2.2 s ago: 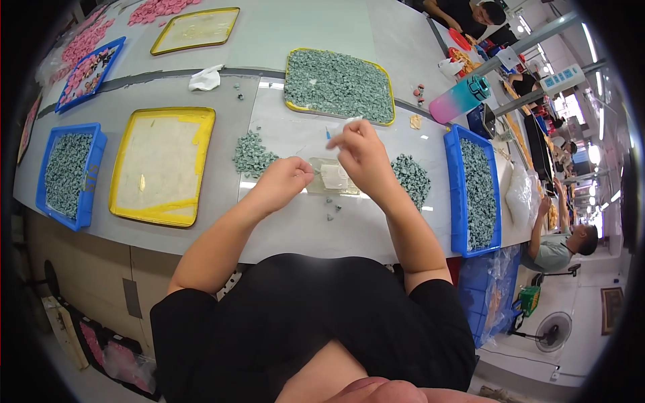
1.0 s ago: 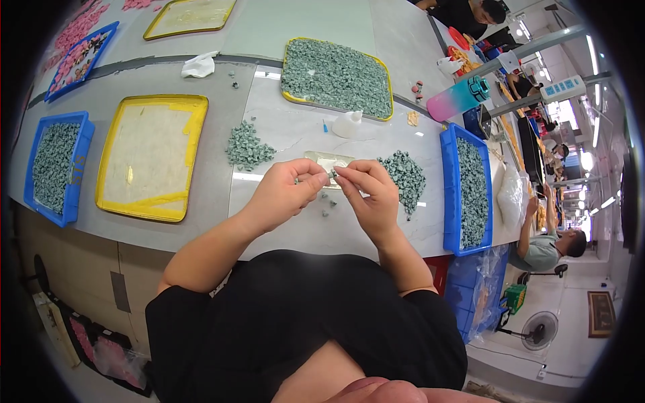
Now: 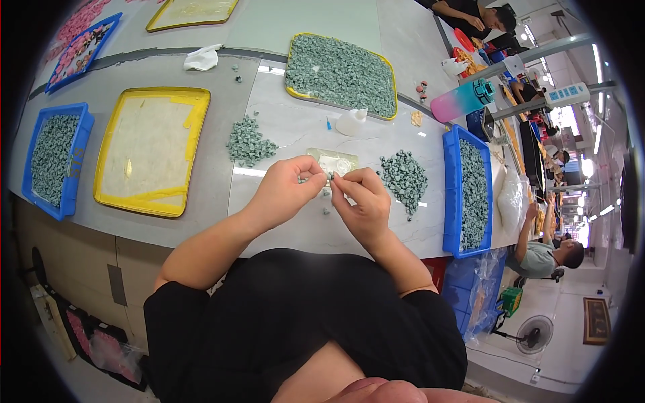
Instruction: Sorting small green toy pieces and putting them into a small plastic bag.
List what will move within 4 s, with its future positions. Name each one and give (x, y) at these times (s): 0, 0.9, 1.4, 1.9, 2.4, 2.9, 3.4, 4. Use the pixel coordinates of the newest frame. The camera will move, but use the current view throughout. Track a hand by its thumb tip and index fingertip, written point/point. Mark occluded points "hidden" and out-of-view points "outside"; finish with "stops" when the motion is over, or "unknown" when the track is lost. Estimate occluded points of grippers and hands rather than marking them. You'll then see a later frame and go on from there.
small green toy piece: (330, 176) (326, 171) (325, 174) (330, 171) (325, 174) (332, 167) (340, 172) (344, 178)
handful of green toy pieces: (301, 179) (298, 179) (300, 183) (299, 177) (299, 175) (304, 180) (310, 184) (318, 187)
left hand: (325, 177)/(321, 182) (321, 173)/(317, 179) (322, 176)/(320, 179) (323, 168)/(322, 182) (324, 169)/(323, 180) (327, 171)/(323, 176) (331, 184)/(333, 175) (338, 185)/(337, 181)
right hand: (335, 183)/(336, 179) (346, 183)/(347, 168) (334, 179)/(336, 171) (345, 177)/(351, 167) (340, 190)/(332, 178) (355, 178)/(359, 170) (355, 178)/(355, 170) (395, 142)/(395, 131)

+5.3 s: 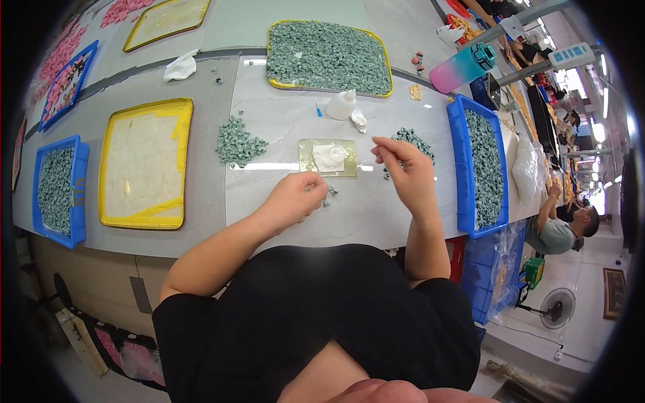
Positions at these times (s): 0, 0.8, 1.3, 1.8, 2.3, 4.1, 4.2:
small green toy piece: hidden (376, 158) (328, 177) (337, 162) (331, 154) (321, 161) (321, 160)
left hand: (329, 187)/(323, 197) (323, 166)/(330, 173) (324, 175)/(332, 182) (315, 174)/(325, 182) (312, 170)/(317, 173) (297, 167)/(298, 175) (297, 166)/(299, 175)
right hand: (383, 151)/(376, 140) (377, 165)/(377, 154) (336, 186)/(334, 176) (343, 174)/(341, 163) (349, 171)/(337, 153) (330, 172)/(325, 163) (328, 172)/(325, 164)

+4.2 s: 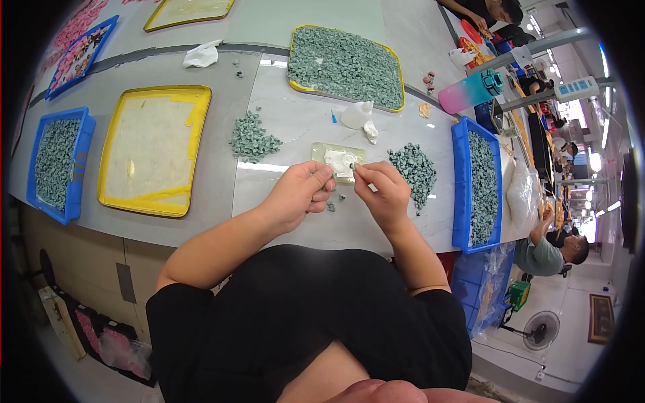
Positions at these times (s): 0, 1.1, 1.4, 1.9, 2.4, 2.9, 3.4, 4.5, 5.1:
small green toy piece: (352, 165) (342, 177) (343, 177) hidden hidden hidden hidden hidden hidden
small green toy piece: hidden hidden hidden hidden (395, 181) (399, 193) (403, 210) (376, 165) (369, 175)
handful of green toy pieces: hidden hidden (315, 178) (317, 187) (337, 193) (359, 199) (382, 205) hidden hidden
left hand: (330, 168)/(330, 177) (335, 168)/(336, 180) (334, 171)/(333, 177) (337, 185)/(332, 191) (342, 183)/(345, 194) (372, 193)/(376, 200) (400, 203)/(399, 207) (347, 169)/(346, 179) (355, 171)/(355, 183)
right hand: (356, 177)/(356, 169) (346, 186)/(347, 178) (343, 185)/(346, 177) (390, 166)/(386, 159) (398, 184)/(397, 178) (384, 205)/(385, 191) (407, 223)/(409, 210) (386, 185)/(378, 167) (376, 180)/(371, 178)

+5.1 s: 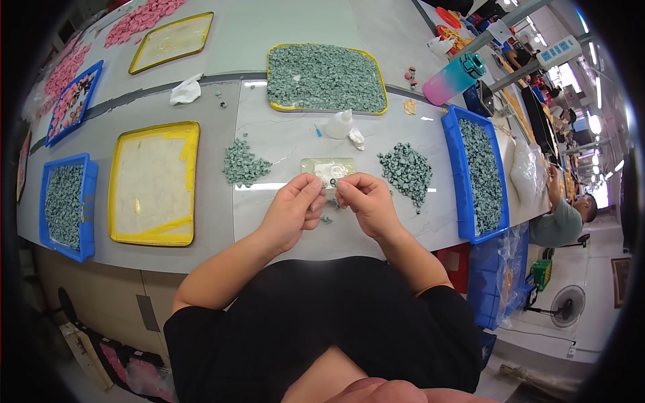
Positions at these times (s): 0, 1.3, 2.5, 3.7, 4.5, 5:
small clear plastic cup: hidden hidden hidden hidden (548, 158) (439, 232)
small green toy piece: (334, 182) (320, 198) hidden hidden hidden hidden
left hand: (317, 181)/(320, 193) (314, 190)/(311, 212) (249, 146)/(251, 139) (383, 164)/(390, 138) (347, 158)/(349, 140) (421, 239)/(444, 216)
right hand: (341, 186)/(336, 185) (325, 207)/(325, 202) (359, 229)/(346, 212) (524, 146)/(525, 142) (547, 164)/(551, 159) (435, 244)/(452, 220)

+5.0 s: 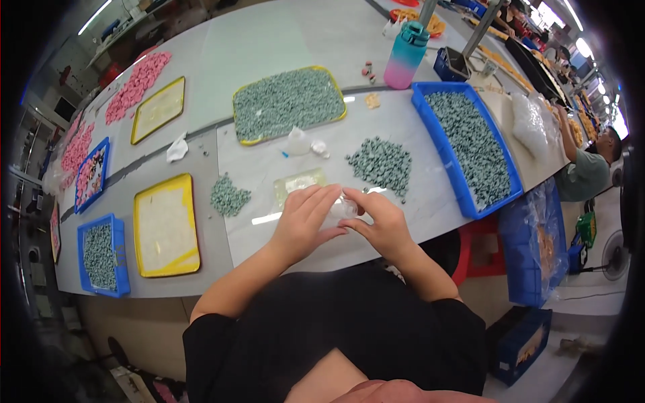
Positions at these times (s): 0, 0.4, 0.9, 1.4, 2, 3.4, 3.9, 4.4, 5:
small clear plastic cup: (344, 209) (320, 210) (313, 202) stops
left hand: (333, 220)/(334, 191) (323, 222)/(322, 195) (315, 212)/(316, 186) (316, 214)/(316, 186) (316, 211)/(316, 183) (309, 211)/(319, 187) (318, 211)/(313, 186) stops
right hand: (346, 221)/(350, 193) (326, 221)/(330, 205) (324, 207)/(321, 197) (330, 203)/(321, 188) (327, 203)/(321, 188) (316, 210)/(318, 199) (329, 199)/(331, 191) (328, 211)/(323, 201) (329, 211)/(323, 201)

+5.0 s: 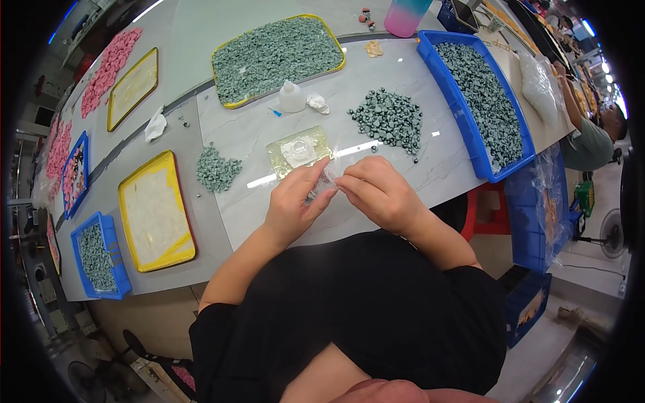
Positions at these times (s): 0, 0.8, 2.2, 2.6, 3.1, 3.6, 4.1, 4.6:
small clear plastic cup: (329, 177) (330, 184) (329, 191) (325, 190) (327, 189) (324, 194) stops
left hand: (335, 191)/(328, 157) (337, 193)/(333, 164) (337, 199)/(337, 171) (334, 198)/(333, 166) (334, 197)/(334, 167) (333, 203)/(338, 172) (333, 210)/(326, 178) (332, 206)/(327, 180)
right hand: (349, 190)/(343, 179) (359, 179)/(359, 166) (339, 193)/(343, 186) (339, 196)/(336, 181) (337, 196)/(334, 182) (329, 194)/(336, 185) (343, 188)/(343, 174) (346, 194)/(341, 183)

